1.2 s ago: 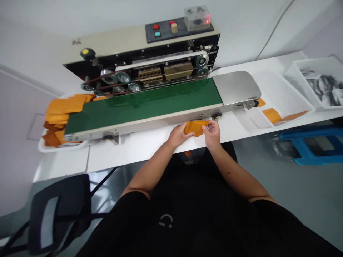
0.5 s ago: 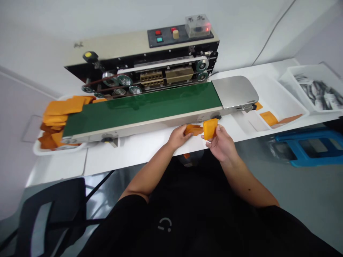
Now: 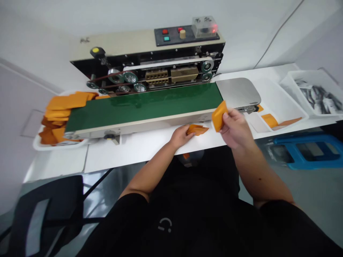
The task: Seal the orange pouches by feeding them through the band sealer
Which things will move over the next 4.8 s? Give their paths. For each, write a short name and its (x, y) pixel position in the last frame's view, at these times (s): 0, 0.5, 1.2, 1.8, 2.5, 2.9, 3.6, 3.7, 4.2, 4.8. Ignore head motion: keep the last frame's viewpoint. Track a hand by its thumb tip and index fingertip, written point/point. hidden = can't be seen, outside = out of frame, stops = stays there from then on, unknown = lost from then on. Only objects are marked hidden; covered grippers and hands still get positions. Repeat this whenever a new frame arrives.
orange pouch: (219, 116) (221, 78) (85, 100) stops
orange pouch: hidden hidden hidden (199, 129) (223, 121) (225, 74) (200, 79) (196, 80) stops
orange pouch: hidden hidden hidden hidden hidden hidden hidden hidden (194, 128) (222, 109)
right hand: (221, 113)/(221, 113) (228, 77)/(229, 77) (224, 85)/(225, 87) (205, 131)/(207, 132) (222, 122)/(227, 119) (228, 81)/(228, 77) (207, 76)/(212, 76) (214, 79)/(219, 81) (199, 132)/(202, 130) (223, 115)/(227, 115)

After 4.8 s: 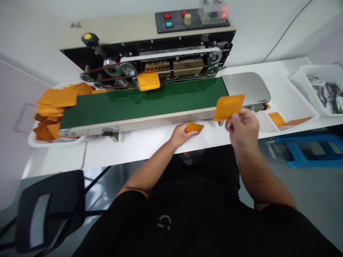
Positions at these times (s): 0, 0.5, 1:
orange pouch: (229, 107) (225, 71) (203, 74)
right hand: (230, 113)/(233, 114) (232, 79)/(232, 76) (221, 75)/(223, 74)

